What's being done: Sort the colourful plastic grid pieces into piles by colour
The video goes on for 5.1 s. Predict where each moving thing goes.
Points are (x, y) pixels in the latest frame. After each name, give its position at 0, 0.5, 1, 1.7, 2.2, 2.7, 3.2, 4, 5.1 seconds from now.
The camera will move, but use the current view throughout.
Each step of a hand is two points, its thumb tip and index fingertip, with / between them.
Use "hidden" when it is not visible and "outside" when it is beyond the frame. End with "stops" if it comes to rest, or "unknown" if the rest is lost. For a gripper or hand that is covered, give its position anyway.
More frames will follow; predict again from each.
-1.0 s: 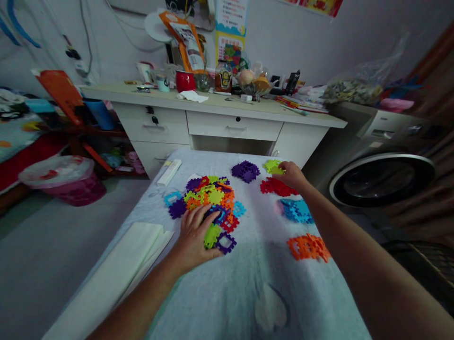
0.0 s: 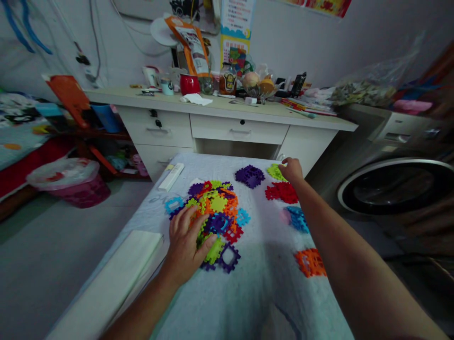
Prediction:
heap of mixed-colour grid pieces: (215, 213) (213, 218) (212, 220) (217, 222) (217, 224) (219, 232) (220, 228) (218, 233) (220, 238)
left hand: (211, 235)/(210, 216) (209, 235)/(204, 216) (195, 211)/(186, 199) (217, 213)/(214, 201) (221, 182)/(217, 178) (232, 193)/(227, 192) (215, 259)/(213, 209) (217, 264)/(208, 222) (220, 265)/(203, 218)
right hand: (280, 166)/(282, 164) (239, 204)/(241, 198) (236, 211)/(237, 203) (237, 209)/(236, 199) (236, 207)/(237, 194) (236, 211)/(237, 196) (239, 203)/(239, 196) (230, 228)/(230, 211) (220, 220)/(225, 202)

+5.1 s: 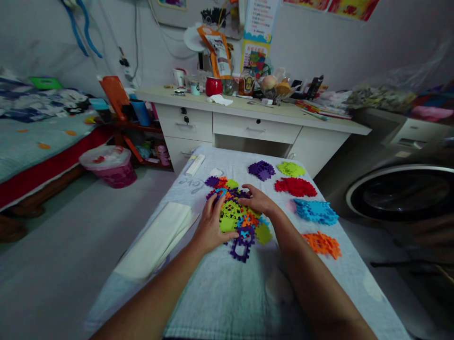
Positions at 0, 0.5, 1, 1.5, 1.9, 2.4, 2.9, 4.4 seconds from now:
orange grid piece: hidden hidden hidden (253, 210) (249, 213) (257, 208) (262, 205) (321, 242)
left hand: (236, 233)/(225, 196) (236, 225)/(221, 193) (229, 215)/(214, 191) (230, 215)/(217, 193) (232, 217)/(221, 191) stops
right hand: (237, 201)/(241, 188) (247, 212)/(244, 194) (263, 221)/(251, 212) (265, 215)/(259, 207) (255, 223)/(248, 215) (262, 210)/(262, 208) (267, 205)/(268, 204) (335, 255)/(330, 246)

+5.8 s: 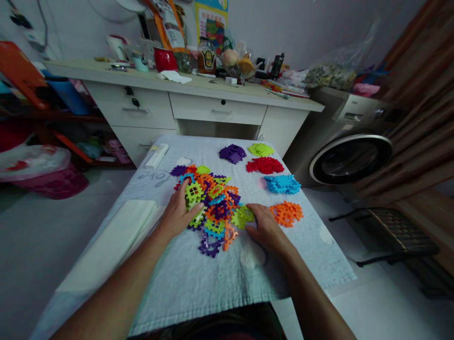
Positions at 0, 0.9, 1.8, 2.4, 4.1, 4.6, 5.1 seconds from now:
lime green lattice piece: (243, 216) (244, 215) (261, 148) (260, 148) (258, 144) (259, 148) (255, 147)
right hand: (249, 226)/(246, 207) (251, 222)/(248, 204) (268, 148)/(271, 147) (267, 147)/(266, 145) (264, 145)/(263, 146) (263, 148)/(264, 147) (259, 146)/(259, 146)

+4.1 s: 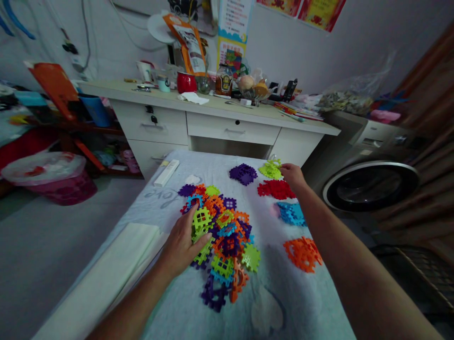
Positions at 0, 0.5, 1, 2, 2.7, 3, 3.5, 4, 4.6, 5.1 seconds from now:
purple window grid piece: (230, 203) (230, 203) (230, 203) (231, 204) (241, 190) (243, 177) (245, 176) hidden hidden hidden
small lime green grid piece: (212, 191) (212, 191) (212, 191) (212, 191) (212, 191) (212, 191) (212, 191) (212, 191) (216, 191) (223, 189)
right hand: (279, 169)/(278, 170) (276, 170)/(277, 169) (273, 168)/(271, 168) (235, 211)/(232, 198) (245, 194)/(242, 186) (241, 179)/(240, 184) (244, 179)/(244, 182) (240, 184)/(237, 182) (227, 195)/(220, 194) (231, 194)/(228, 192)

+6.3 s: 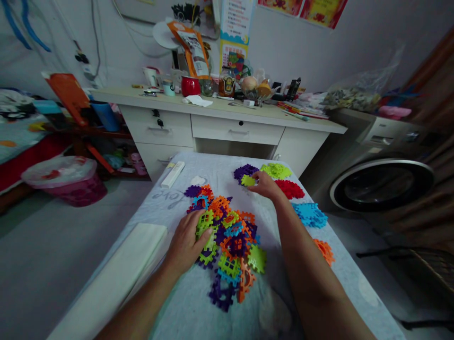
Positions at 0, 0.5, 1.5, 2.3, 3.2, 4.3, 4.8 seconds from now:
small lime green grid piece: (248, 180) (275, 168) hidden hidden hidden hidden hidden
purple grid piece: hidden hidden hidden (241, 186) (248, 177) hidden hidden
orange grid piece: hidden hidden hidden hidden hidden (255, 210) (255, 221)
right hand: (249, 188)/(251, 179) (280, 171)/(281, 168) (245, 194)/(241, 192) (243, 192)/(243, 188) (254, 184)/(251, 181) (265, 214)/(263, 213) (260, 228)/(255, 218)

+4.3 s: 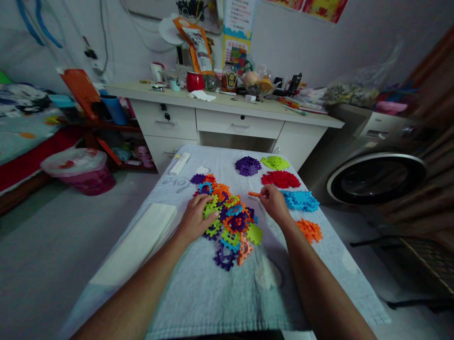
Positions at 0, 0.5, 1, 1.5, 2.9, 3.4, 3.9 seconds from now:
orange grid piece: (254, 195) (253, 205) (299, 214) (311, 227) hidden hidden hidden
left hand: (216, 212)/(214, 199) (216, 213)/(213, 200) (216, 213)/(214, 201) (217, 214)/(215, 201) (217, 180)/(214, 181) (233, 194)/(233, 185) (221, 251)/(220, 204)
right hand: (262, 198)/(261, 197) (257, 211)/(254, 203) (301, 223)/(300, 212) (313, 228)/(313, 220) (259, 205)/(262, 194) (262, 204)/(264, 197) (266, 200)/(269, 202)

